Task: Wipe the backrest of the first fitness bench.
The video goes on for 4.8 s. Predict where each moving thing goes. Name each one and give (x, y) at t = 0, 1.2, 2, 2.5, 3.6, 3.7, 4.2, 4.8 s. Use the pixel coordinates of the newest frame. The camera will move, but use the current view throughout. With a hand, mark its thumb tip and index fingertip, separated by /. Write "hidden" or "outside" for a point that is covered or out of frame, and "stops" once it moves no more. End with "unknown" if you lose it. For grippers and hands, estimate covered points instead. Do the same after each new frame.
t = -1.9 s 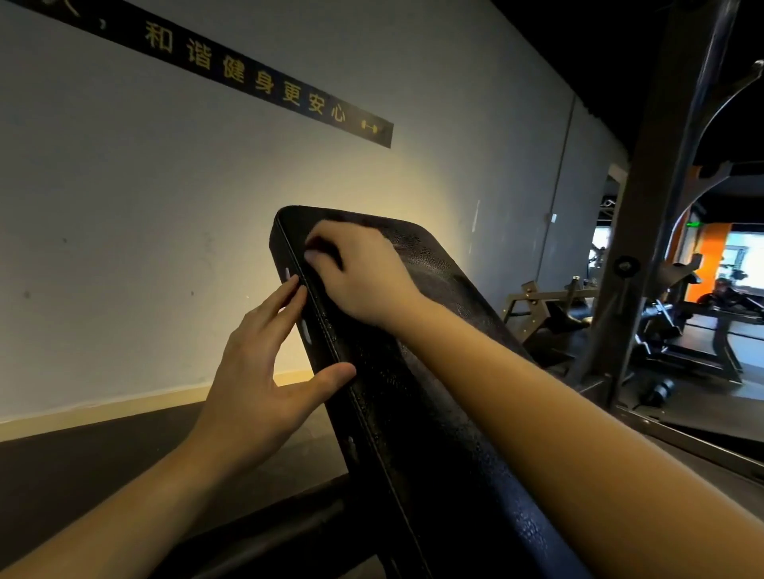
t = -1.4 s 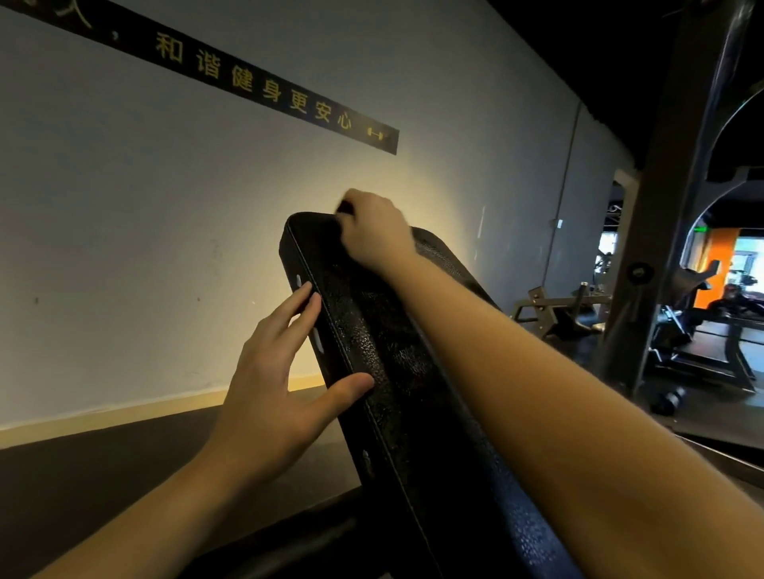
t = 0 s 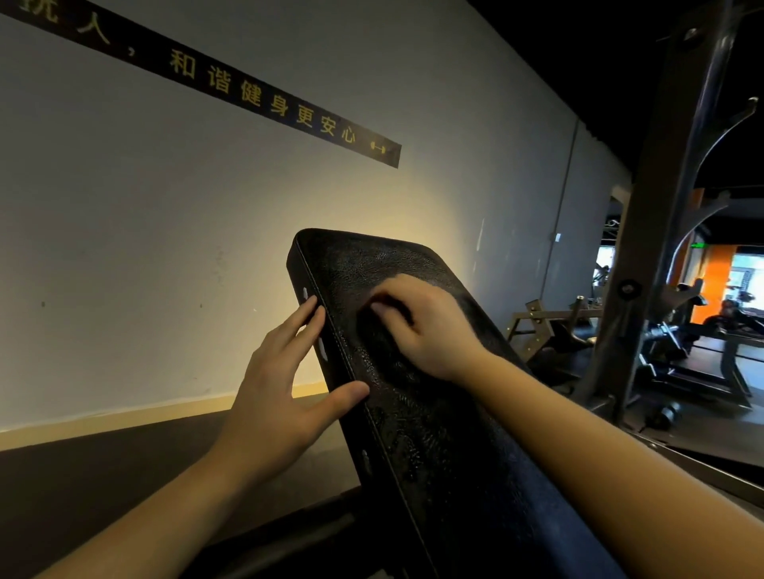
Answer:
dark red cleaning cloth: (382, 307) (435, 319) (482, 376) (401, 414) (312, 253) (366, 241) (395, 246) (368, 264)
right hand: (376, 304)/(369, 300) (445, 336)/(439, 304) (500, 387)/(489, 359) (431, 448)/(405, 410) (335, 269)/(321, 249) (379, 255)/(367, 240) (407, 254)/(398, 242) (387, 278)/(372, 263)

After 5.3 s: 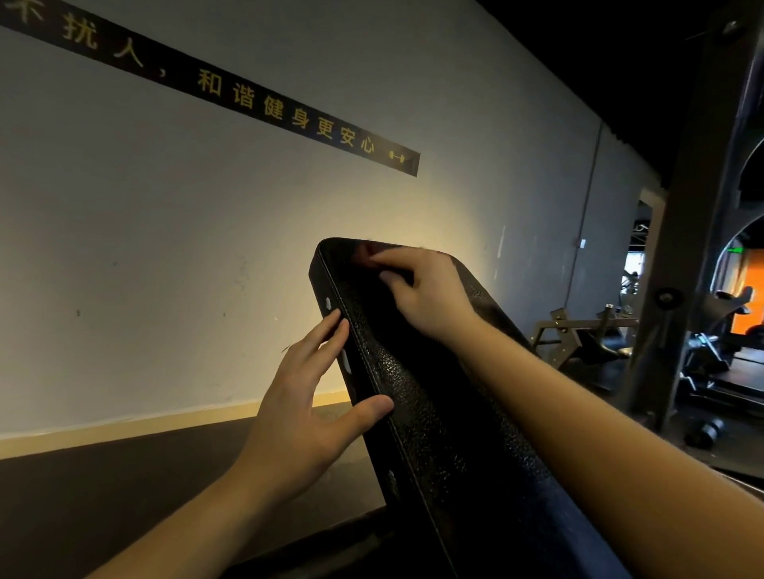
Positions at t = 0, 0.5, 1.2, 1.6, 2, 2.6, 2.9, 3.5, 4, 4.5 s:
dark red cleaning cloth: (366, 258) (374, 276) (362, 256) (326, 247) (441, 345) (315, 350) (312, 375) (326, 377) (322, 376) (330, 402)
left hand: (387, 406)/(354, 312) (384, 404)/(351, 313) (385, 403)/(353, 312) (385, 400)/(355, 313) (354, 357)/(342, 317) (296, 300)/(294, 293) (304, 320)/(305, 318) (329, 334)/(337, 317) (328, 325)/(334, 311) (341, 356)/(347, 340)
right hand: (385, 272)/(370, 255) (398, 291)/(383, 274) (386, 269)/(371, 254) (351, 254)/(335, 240) (445, 333)/(422, 325) (360, 368)/(350, 335) (356, 316)/(357, 282) (363, 311)/(361, 293) stops

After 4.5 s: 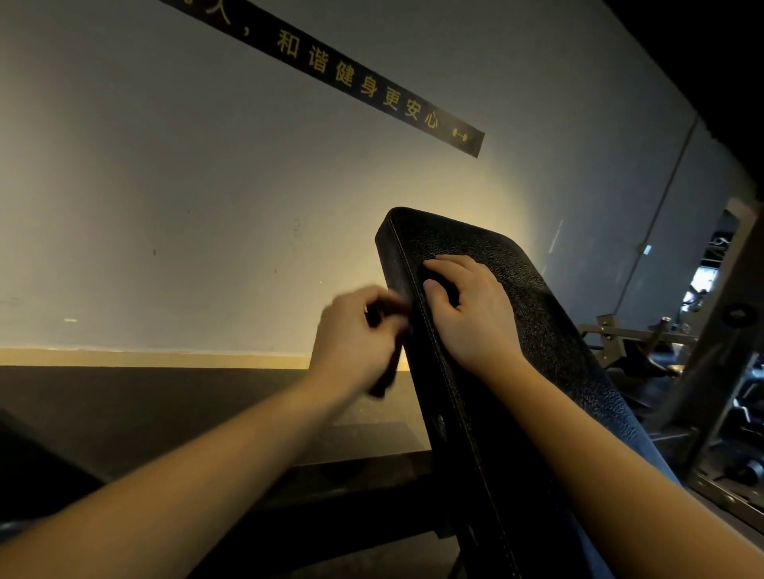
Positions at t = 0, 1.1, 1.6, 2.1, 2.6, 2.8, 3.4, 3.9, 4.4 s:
dark red cleaning cloth: (388, 352) (384, 316) (374, 280) (372, 297) (380, 288) (383, 366) (374, 295) (381, 300) (361, 231)
left hand: (402, 314)/(410, 301) (396, 281)/(405, 271) (387, 259)/(396, 250) (383, 278)/(390, 271) (391, 258)/(399, 246) (403, 312)/(411, 300) (389, 259)/(395, 250) (399, 285)/(408, 273) (361, 222)/(341, 200)

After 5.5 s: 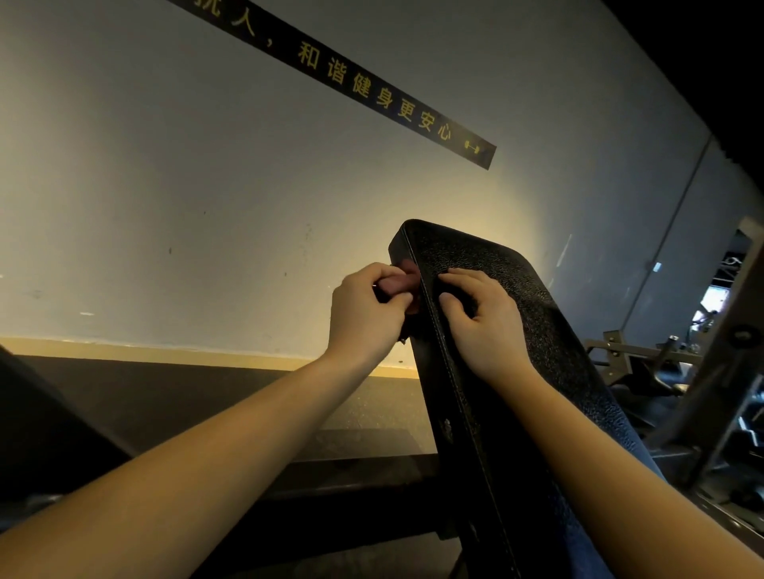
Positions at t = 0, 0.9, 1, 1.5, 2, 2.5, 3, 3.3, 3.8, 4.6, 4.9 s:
dark red cleaning cloth: (406, 294) (405, 395) (421, 421) (427, 439) (431, 449) (440, 504) outside (417, 406) (420, 410) outside outside
left hand: (406, 292)/(412, 275) (412, 355)/(410, 345) (428, 392)/(433, 378) (440, 419)/(444, 404) (447, 445)/(455, 428) (456, 499)/(466, 476) outside/(498, 556) (433, 395)/(436, 380) (434, 404)/(440, 388) outside outside
right hand: (445, 291)/(437, 274) (508, 444)/(494, 402) stops

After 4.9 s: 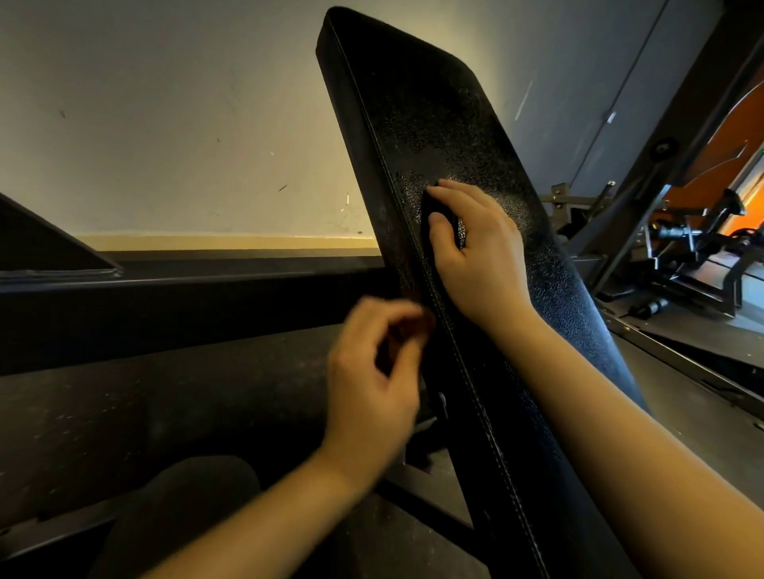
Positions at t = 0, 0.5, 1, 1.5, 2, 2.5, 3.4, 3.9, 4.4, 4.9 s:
dark red cleaning cloth: (407, 333) (411, 357) (410, 355) (400, 324) (370, 240) (362, 206) (386, 255) (390, 299) (414, 371) (395, 268)
left hand: (415, 334)/(424, 314) (426, 357)/(435, 340) (427, 356)/(436, 341) (415, 321)/(425, 301) (386, 236)/(391, 217) (377, 204)/(379, 187) (383, 270)/(374, 227) (385, 316)/(393, 280) (395, 386)/(417, 357) (385, 264)/(388, 244)
right hand: (438, 211)/(429, 184) (438, 211)/(431, 185) (438, 211)/(430, 186) (438, 213)/(431, 190) (438, 213)/(430, 188) (437, 212)/(430, 189) (441, 215)/(431, 192) (442, 214)/(432, 191) (442, 216)/(433, 193) (489, 348)/(483, 308)

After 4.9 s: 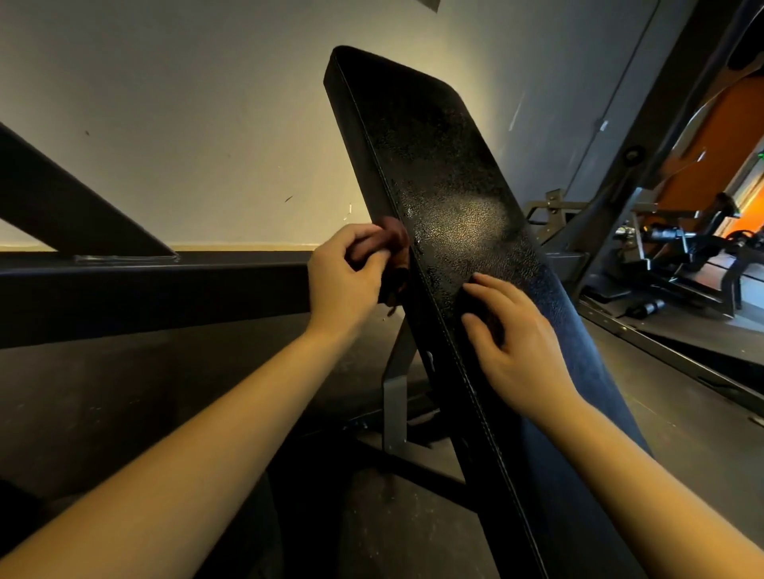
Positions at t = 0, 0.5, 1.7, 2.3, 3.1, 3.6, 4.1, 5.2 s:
dark red cleaning cloth: (392, 254) (396, 357) (442, 451) (448, 433) (478, 500) (460, 478) (470, 470) (480, 521)
left hand: (384, 251)/(385, 234) (381, 344)/(398, 332) (449, 421)/(440, 401) (450, 399)/(452, 385) (471, 464)/(471, 455) (453, 441)/(456, 438) (471, 440)/(472, 429) (494, 498)/(490, 487)
right hand: (467, 314)/(463, 285) (470, 324)/(466, 293) (501, 393)/(496, 354) stops

